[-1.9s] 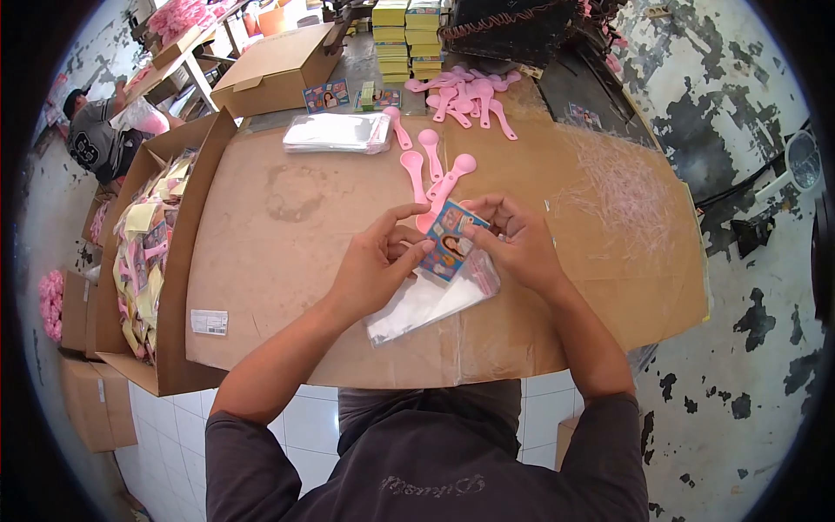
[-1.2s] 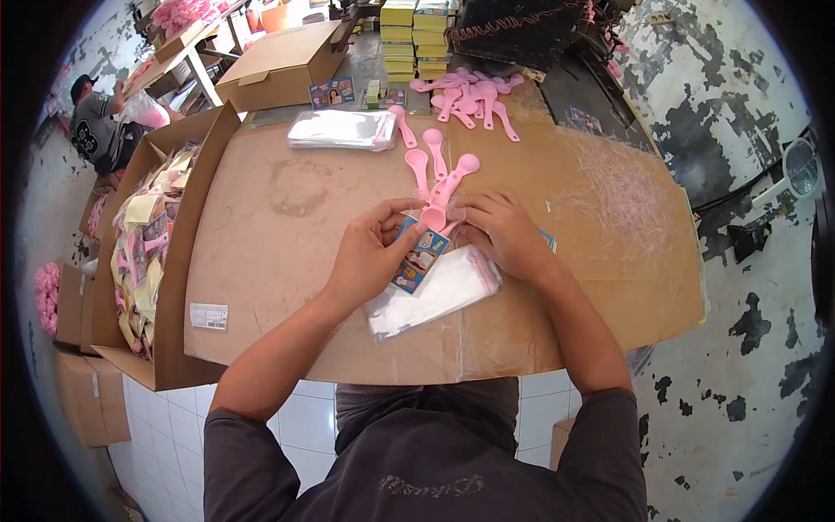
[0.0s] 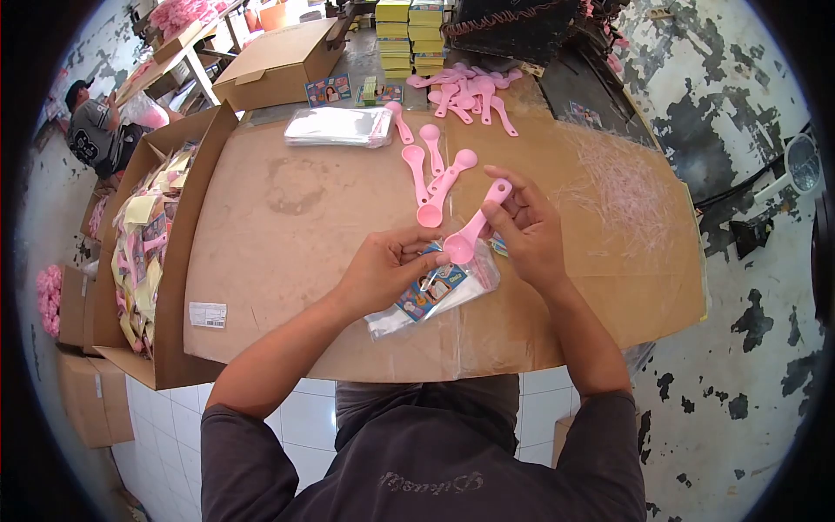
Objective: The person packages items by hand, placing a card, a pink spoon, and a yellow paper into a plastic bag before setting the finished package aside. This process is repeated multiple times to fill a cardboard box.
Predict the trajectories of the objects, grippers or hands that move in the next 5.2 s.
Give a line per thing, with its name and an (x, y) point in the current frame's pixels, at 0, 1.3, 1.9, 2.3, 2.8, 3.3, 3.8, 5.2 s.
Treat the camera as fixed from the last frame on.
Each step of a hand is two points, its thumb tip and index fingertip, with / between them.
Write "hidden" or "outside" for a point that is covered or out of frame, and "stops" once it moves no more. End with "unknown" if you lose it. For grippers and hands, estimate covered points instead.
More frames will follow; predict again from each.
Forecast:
blue picture card with yellow back: (431, 283) (471, 222) (425, 297) (420, 295) (425, 283) (429, 264) (447, 264) (454, 257)
clear plastic bag: (431, 281) (464, 217) (424, 286) (420, 287) (425, 277) (429, 258) (447, 260) (454, 253)
left hand: (443, 257)/(450, 237) (447, 260)/(447, 195) (439, 249)/(439, 215) (428, 243)/(432, 221) (425, 228)/(429, 232) (417, 215)/(427, 214) (424, 223)/(433, 213) (433, 227)/(438, 198)
right hand: (488, 205)/(487, 166) (479, 206)/(480, 195) (445, 226)/(443, 212) (520, 201)/(523, 203) (640, 192)/(640, 168) (455, 233)/(449, 218) (467, 224)/(459, 214) (477, 248)/(465, 202)

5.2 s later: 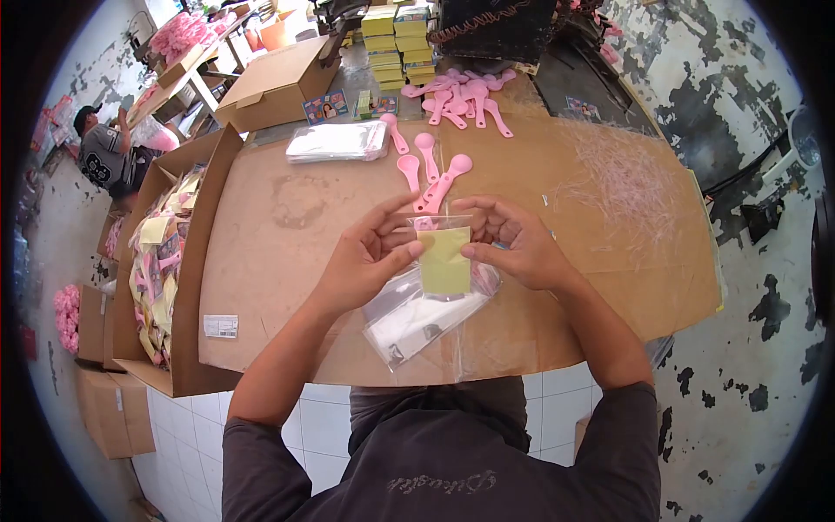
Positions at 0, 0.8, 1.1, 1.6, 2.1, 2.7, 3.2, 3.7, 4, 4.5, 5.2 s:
blue picture card with yellow back: hidden (520, 234) (517, 230) (473, 287) (496, 217) (482, 235) (437, 253) (407, 256) (415, 267) (427, 282) (407, 279)
clear plastic bag: hidden (438, 302) (436, 294) (422, 294) (407, 222) (418, 272) (426, 272) (415, 254) (419, 269) (428, 281) (415, 271)
pink plastic spoon: (427, 205) (427, 205) (427, 205) (427, 205) (427, 205) (427, 205) (427, 205) (451, 204) (471, 204) (449, 246) (418, 270)
left hand: (419, 233)/(424, 205) (444, 278)/(443, 251) (440, 264)/(434, 254) (432, 257)/(429, 248) (404, 212)/(399, 186) (438, 253)/(435, 217) (435, 245)/(437, 214) (418, 227)/(417, 202) (428, 235)/(431, 216) (439, 251)/(445, 241) (423, 232)/(442, 222)
right hand: (466, 251)/(452, 207) (535, 233)/(533, 215) (529, 233)/(522, 222) (493, 280)/(480, 271) (510, 212)/(504, 196) (503, 228)/(491, 205) (475, 236)/(466, 217) (460, 213)/(435, 196) (484, 203)/(462, 187) (469, 232)/(438, 212) (456, 254)/(450, 242)

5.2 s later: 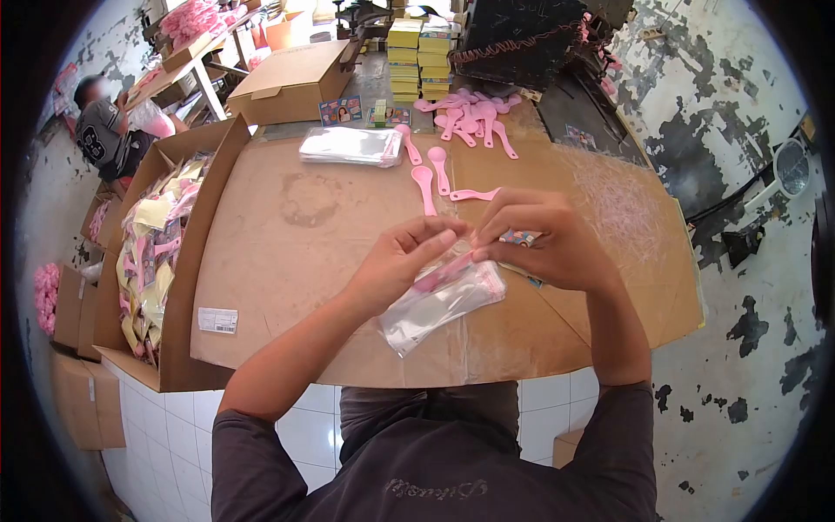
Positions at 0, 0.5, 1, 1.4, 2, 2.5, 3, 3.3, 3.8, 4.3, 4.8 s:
blue picture card with yellow back: (444, 277) (475, 227) (436, 281) (435, 285) (442, 268) (454, 262) (462, 265) (464, 266) (463, 262) (403, 237) hidden
clear plastic bag: (444, 271) (475, 221) (436, 273) (435, 278) (443, 261) (454, 259) (462, 265) (464, 267) (463, 263) (403, 237) hidden
pink plastic spoon: (445, 271) (478, 214) hidden hidden hidden hidden hidden hidden hidden hidden hidden
left hand: (449, 237)/(464, 230) (458, 247)/(451, 195) (445, 237)/(446, 211) (450, 254)/(447, 216) (438, 228)/(442, 212) (443, 232)/(445, 216) (439, 239)/(448, 227) (432, 247)/(448, 234) (441, 237)/(445, 226) (378, 243)/(380, 239) (441, 267)/(436, 246)
right hand: (486, 257)/(484, 246) (495, 199)/(502, 191) (456, 216)/(455, 205) (465, 194)/(462, 179) (632, 200)/(633, 179) (471, 239)/(462, 224) (485, 235)/(477, 229) (493, 241)/(480, 233) (482, 241)/(473, 215) (508, 242)/(501, 213) (534, 242)/(534, 229)

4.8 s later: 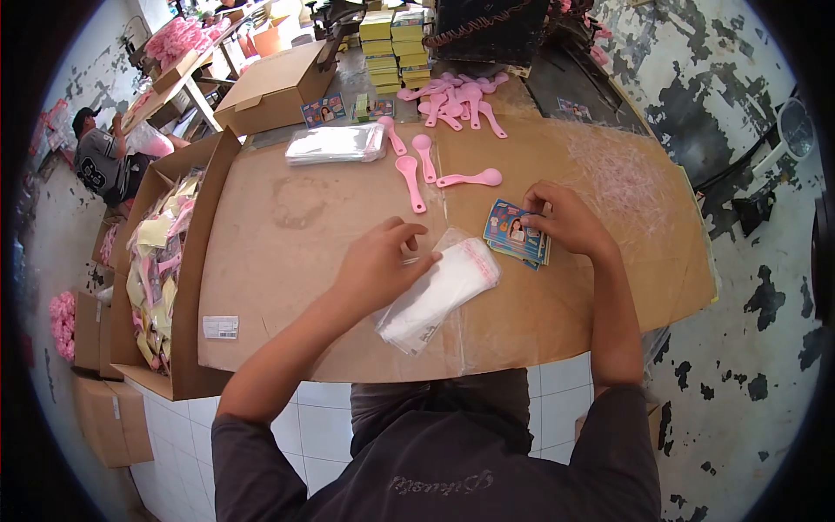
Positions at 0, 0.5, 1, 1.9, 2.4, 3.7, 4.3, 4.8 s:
blue picture card with yellow back: (517, 230) (472, 265) (484, 213) (460, 253) (440, 240) (432, 245) (427, 266) (422, 272)
clear plastic bag: (434, 290) (422, 284) (418, 257) (426, 279) (425, 260) (425, 252) (425, 267) (422, 264)
pink plastic spoon: (470, 179) (470, 179) (470, 179) (470, 179) (470, 179) (487, 174) (452, 210) (424, 263)
left hand: (428, 257)/(421, 236) (428, 246)/(422, 238) (422, 225)/(418, 201) (441, 254)/(437, 209) (436, 247)/(428, 205) (435, 244)/(436, 221) (432, 239)/(437, 220) (430, 234)/(437, 228)
right hand: (526, 223)/(525, 210) (486, 262)/(477, 250) (496, 213)/(493, 201) (467, 247)/(457, 223) (469, 227)/(465, 209) (490, 145)/(490, 117) (465, 194)/(469, 164) (455, 219)/(447, 194)

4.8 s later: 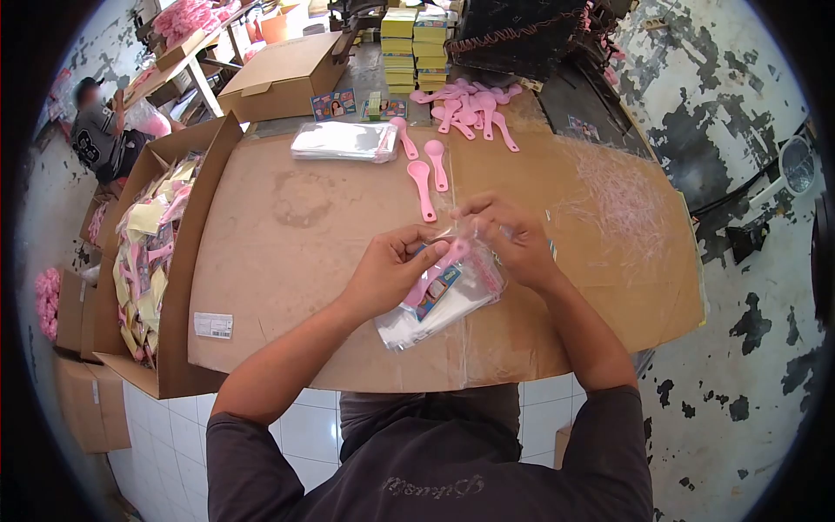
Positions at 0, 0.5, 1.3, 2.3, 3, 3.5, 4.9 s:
blue picture card with yellow back: (432, 283) (453, 293) (432, 303) (442, 282) (455, 275) (456, 275) (223, 130)
clear plastic bag: (434, 277) (453, 286) (432, 294) (443, 274) (455, 271) (456, 273) (225, 129)
pink plastic spoon: (434, 274) (452, 281) hidden hidden hidden hidden hidden
left hand: (446, 246)/(451, 240) (439, 244)/(455, 226) (441, 259)/(443, 221) (435, 236)/(442, 211) (439, 240)/(448, 230) (436, 250)/(448, 237) (216, 154)/(230, 139)
right hand: (472, 233)/(466, 207) (489, 245)/(478, 237) (457, 239)/(454, 218) (639, 202)/(636, 184) (476, 242)/(468, 228) (484, 241)/(475, 236) (491, 241)/(482, 222)

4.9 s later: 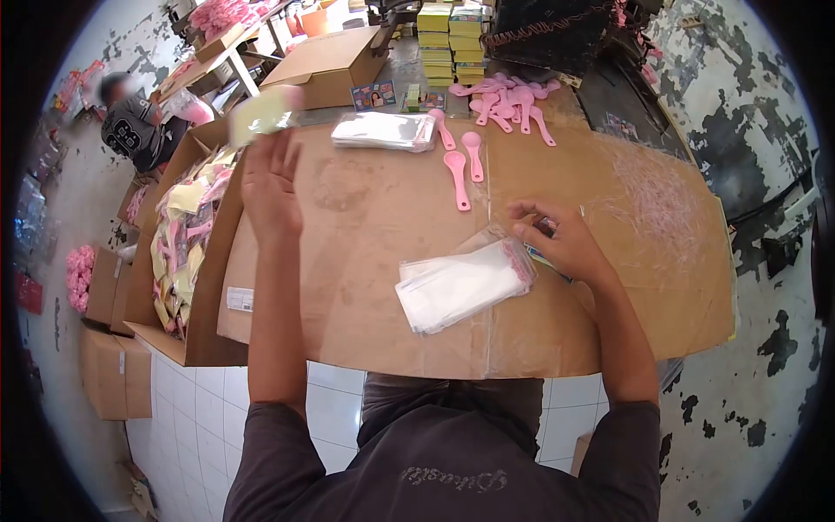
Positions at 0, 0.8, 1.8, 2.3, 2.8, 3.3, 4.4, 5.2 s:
blue picture card with yellow back: hidden (557, 239) (518, 229) (498, 258) (476, 243) (449, 259) stops
clear plastic bag: (459, 278) (465, 276) (453, 277) (458, 285) (459, 263) (447, 259) (453, 255) (454, 255)
pink plastic spoon: (474, 155) (474, 155) (474, 155) (474, 155) (474, 155) (474, 147) (479, 172) (473, 185)
pink plastic spoon: (458, 177) (458, 177) (458, 177) (458, 177) (458, 177) (458, 177) (458, 177) (441, 185)
left hand: (255, 138)/(270, 125) (463, 248)/(463, 228) (471, 241)/(473, 243) (475, 255)/(478, 252) (471, 249)/(478, 227) (463, 240)/(468, 222) stops
right hand: (522, 232)/(514, 212) (566, 235)/(568, 219) (526, 226)/(523, 206) (505, 252)/(496, 224) (507, 234)/(504, 220) (488, 179)/(484, 169) (500, 194)/(501, 179) (495, 195)/(498, 184)

